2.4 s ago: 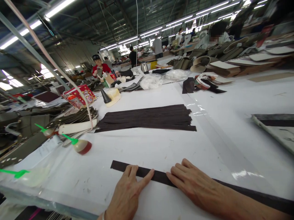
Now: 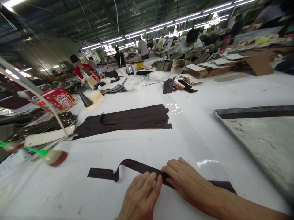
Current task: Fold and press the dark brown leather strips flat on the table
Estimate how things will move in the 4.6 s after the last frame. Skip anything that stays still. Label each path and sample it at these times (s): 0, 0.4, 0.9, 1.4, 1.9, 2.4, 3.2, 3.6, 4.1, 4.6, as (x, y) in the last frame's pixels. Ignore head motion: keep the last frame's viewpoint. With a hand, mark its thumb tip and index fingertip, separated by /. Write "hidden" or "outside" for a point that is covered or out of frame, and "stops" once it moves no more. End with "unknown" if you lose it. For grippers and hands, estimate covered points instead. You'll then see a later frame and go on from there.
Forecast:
left hand: (148, 189)/(158, 177) (149, 189)/(160, 180) (146, 190)/(160, 179) (147, 189)/(159, 177) (141, 171)/(152, 165) (140, 173)/(154, 165) (141, 176)/(162, 168) (152, 177)/(167, 170) (154, 181)/(173, 173) (156, 183)/(179, 175)
right hand: (172, 177)/(166, 178) (166, 173)/(163, 174) (163, 170)/(162, 171) (161, 165)/(160, 170) (162, 171)/(156, 172) (168, 176)/(161, 175) (183, 181)/(171, 177) (180, 181)/(172, 177) (193, 186)/(184, 181) (206, 192)/(197, 187)

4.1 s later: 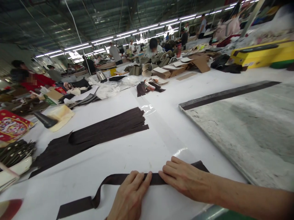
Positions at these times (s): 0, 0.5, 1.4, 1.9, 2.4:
left hand: (136, 188)/(152, 173) (138, 189)/(158, 172) (158, 186)/(173, 172) (160, 186)/(179, 173) (171, 185)/(183, 174)
right hand: (169, 178)/(162, 176) (180, 179)/(173, 178) (192, 180)/(187, 180) (210, 182)/(198, 180) (221, 184)/(206, 178)

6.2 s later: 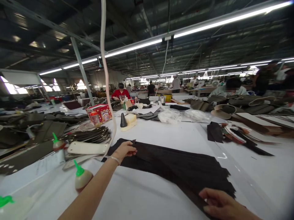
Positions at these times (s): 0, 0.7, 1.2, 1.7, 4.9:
dark brown leather strip: (168, 170) (156, 162) (174, 165) hidden hidden
left hand: (138, 145)/(137, 146) (122, 147)/(120, 145) unknown
right hand: (202, 208)/(200, 203) (194, 173)/(189, 169) (228, 196)/(220, 183) outside outside

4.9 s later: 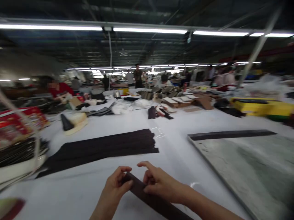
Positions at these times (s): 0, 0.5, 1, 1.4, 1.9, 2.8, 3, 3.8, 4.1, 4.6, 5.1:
dark brown leather strip: (168, 210) (131, 212) (117, 210) (113, 209) (107, 210) (104, 213) (105, 213) (104, 212) (112, 210) (115, 210) (119, 210)
left hand: (133, 180)/(130, 172) (70, 215)/(71, 208) outside/(66, 218) outside/(62, 218) outside outside outside outside outside outside/(67, 219) outside

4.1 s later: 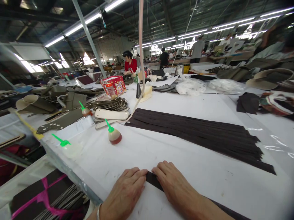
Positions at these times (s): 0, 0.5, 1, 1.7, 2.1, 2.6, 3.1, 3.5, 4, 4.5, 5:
dark brown leather strip: (200, 199) (205, 203) (211, 208) (224, 216) outside outside outside outside outside outside outside
left hand: (141, 184)/(148, 180) (144, 183)/(155, 171) (147, 186)/(158, 175) (161, 185)/(172, 178) (159, 189)/(174, 181) (156, 193)/(180, 186) (155, 192)/(182, 189) outside/(233, 215) (206, 213)/(226, 204) outside outside
right hand: (161, 178)/(153, 177) (165, 184)/(158, 183) (175, 189)/(167, 189) (182, 190)/(171, 188) (191, 197)/(182, 197) (216, 211)/(204, 208) outside outside outside outside outside

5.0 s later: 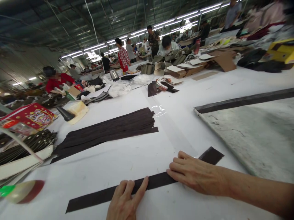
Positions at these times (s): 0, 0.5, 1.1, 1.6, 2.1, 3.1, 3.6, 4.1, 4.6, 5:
dark brown leather strip: (149, 182) (152, 182) (151, 186) (163, 183) (166, 182) (163, 181) (149, 183) (123, 195) (101, 165) (107, 164)
left hand: (128, 194)/(146, 176) (145, 199)/(145, 177) (165, 184)/(179, 172) (186, 179)/(202, 167) (189, 176)/(210, 168) (204, 188)/(213, 180) unknown
right hand: (177, 174)/(177, 179) (201, 170)/(193, 173) (211, 170)/(203, 172) (223, 167)/(216, 166) (229, 164)/(222, 164) (220, 178)/(211, 169) (214, 166)/(215, 172) (198, 173)/(198, 181) (172, 187)/(162, 190) (169, 180)/(168, 187)

